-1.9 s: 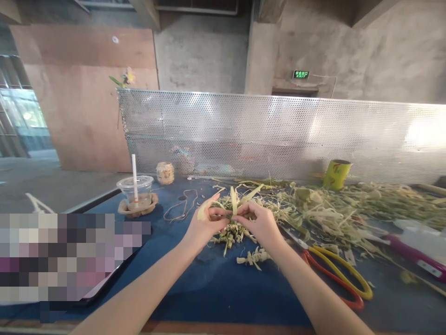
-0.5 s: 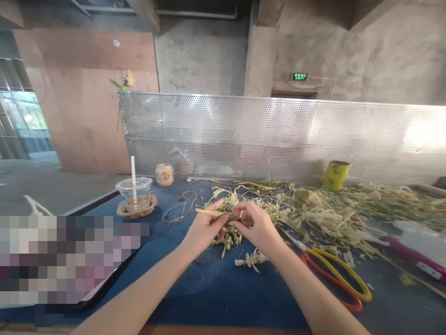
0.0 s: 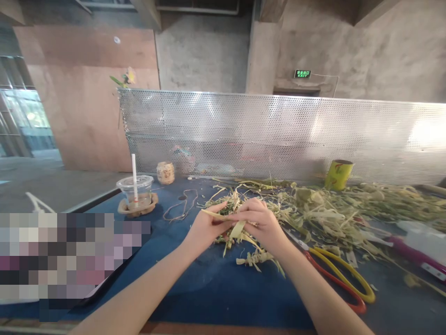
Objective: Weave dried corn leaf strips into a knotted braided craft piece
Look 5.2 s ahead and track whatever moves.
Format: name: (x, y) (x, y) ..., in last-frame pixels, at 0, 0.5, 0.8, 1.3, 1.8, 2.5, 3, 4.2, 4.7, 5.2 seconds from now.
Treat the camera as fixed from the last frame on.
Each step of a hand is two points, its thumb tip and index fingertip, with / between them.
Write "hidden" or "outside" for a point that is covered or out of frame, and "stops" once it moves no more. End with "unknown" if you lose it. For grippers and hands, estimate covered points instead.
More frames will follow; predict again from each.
braided corn leaf strips: (234, 220) (231, 219) (230, 219) (232, 216) (235, 219) (234, 219) (238, 211) stops
left hand: (237, 220)/(231, 199) (235, 217)/(235, 212) (231, 214)/(231, 207) (232, 214)/(228, 200) (233, 222)/(227, 198) (234, 225)/(227, 192) (231, 216)/(220, 188) (231, 215)/(197, 187) (224, 203)/(193, 183) (229, 218)/(217, 182)
right hand: (240, 217)/(226, 217) (234, 220)/(229, 216) (235, 223)/(234, 223) (237, 217)/(239, 220) (239, 221)/(243, 225) (240, 223)/(242, 224) (228, 222)/(237, 197) (240, 208)/(242, 208) (241, 204)/(239, 212) (236, 209)/(238, 213)

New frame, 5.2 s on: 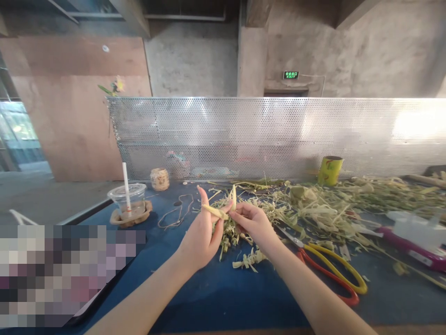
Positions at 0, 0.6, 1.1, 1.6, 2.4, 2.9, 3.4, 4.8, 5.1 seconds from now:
left hand: (222, 222)/(208, 186) (232, 218)/(202, 193) (232, 222)/(202, 193) (223, 213)/(203, 195) (221, 212)/(192, 185) (230, 234)/(199, 196) (229, 231)/(201, 193) (233, 226)/(202, 196) (235, 226)/(201, 195)
right hand: (228, 212)/(231, 216) (230, 214)/(230, 217) (228, 216)/(228, 217) (232, 224)/(237, 229) (223, 221)/(225, 226) (224, 221)/(230, 218) (231, 207)/(230, 214) (232, 208)/(235, 216) (231, 213)/(233, 223)

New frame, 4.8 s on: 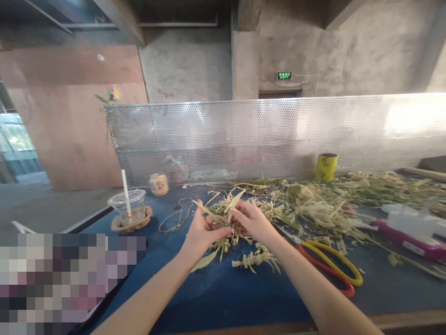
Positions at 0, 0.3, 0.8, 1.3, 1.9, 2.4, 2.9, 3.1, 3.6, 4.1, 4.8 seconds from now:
braided corn leaf strips: (226, 219) (225, 221) (221, 214) (223, 217) (225, 211) (220, 210) (219, 213) (219, 210) (223, 213) (221, 219) (224, 217)
left hand: (231, 226)/(201, 199) (233, 227)/(199, 198) (220, 213)/(199, 200) (221, 213)/(187, 190) (227, 215)/(210, 194) (222, 215)/(209, 197) (218, 214)/(204, 197) (218, 212)/(198, 192) (224, 220)/(203, 193) (220, 220)/(212, 204) (225, 223)/(206, 190)
right hand: (229, 210)/(233, 217) (229, 214)/(232, 224) (229, 211)/(227, 214) (220, 223)/(222, 225) (229, 212)/(234, 208) (219, 232)/(212, 231) (224, 225)/(220, 227) (227, 216)/(228, 217) (228, 214)/(238, 208) (229, 224)/(223, 227) (224, 220)/(229, 216)

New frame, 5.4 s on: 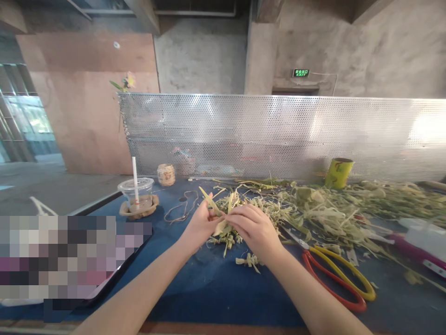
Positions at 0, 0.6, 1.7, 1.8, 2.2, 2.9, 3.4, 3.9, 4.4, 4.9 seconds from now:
left hand: (232, 215)/(212, 193) (227, 210)/(221, 194) (240, 229)/(237, 199) (239, 227)/(233, 197) (236, 221)/(218, 195) (233, 219)/(219, 196) (232, 220)/(221, 198) (233, 219)/(230, 203) (232, 215)/(225, 196) (230, 218)/(228, 198)
right hand: (233, 222)/(223, 220) (238, 218)/(227, 216) (234, 218)/(225, 209) (233, 219)/(223, 216) (239, 218)/(245, 231) (229, 230)/(229, 210) (235, 223)/(221, 208) (238, 223)/(221, 204) (239, 227)/(220, 209) (241, 226)/(220, 208)

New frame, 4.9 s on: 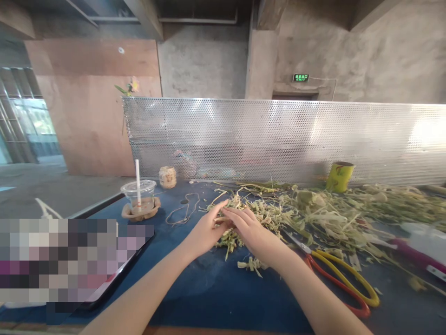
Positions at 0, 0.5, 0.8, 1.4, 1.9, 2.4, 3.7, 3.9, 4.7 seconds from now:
braided corn leaf strips: (224, 219) (234, 220) (235, 221) (242, 218) (241, 216) (243, 210) (240, 213) (240, 209) (234, 211)
left hand: (233, 221)/(230, 201) (237, 230)/(222, 187) (236, 227)/(222, 187) (237, 226)/(207, 183) (237, 227)/(204, 182) (238, 229)/(207, 182) (226, 210)/(204, 177) (220, 207)/(203, 181) (232, 211)/(211, 191)
right hand: (243, 229)/(222, 211) (244, 219)/(230, 200) (243, 220)/(230, 201) (231, 229)/(230, 214) (230, 230)/(231, 225) (246, 204)/(241, 208) (240, 210)/(237, 217) (243, 206)/(236, 210) (239, 212)/(236, 213)

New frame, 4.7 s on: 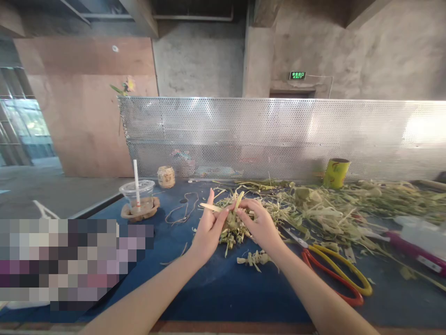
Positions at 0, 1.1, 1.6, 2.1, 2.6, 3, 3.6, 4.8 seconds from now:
braided corn leaf strips: (231, 208) (236, 216) (228, 214) (229, 213) (237, 213) (244, 214) (232, 219) (232, 215)
left hand: (229, 208)/(209, 189) (242, 222)/(225, 196) (232, 214)/(211, 188) (233, 220)/(206, 189) (233, 223)/(202, 187) (240, 232)/(214, 197) (229, 210)/(203, 186) (237, 215)/(212, 188)
right hand: (237, 209)/(234, 210) (242, 207)/(247, 213) (230, 224)/(235, 233) (233, 223)/(229, 216) (231, 218)/(229, 217) (239, 208)/(242, 211) (227, 223)/(230, 227) (240, 208)/(237, 209)

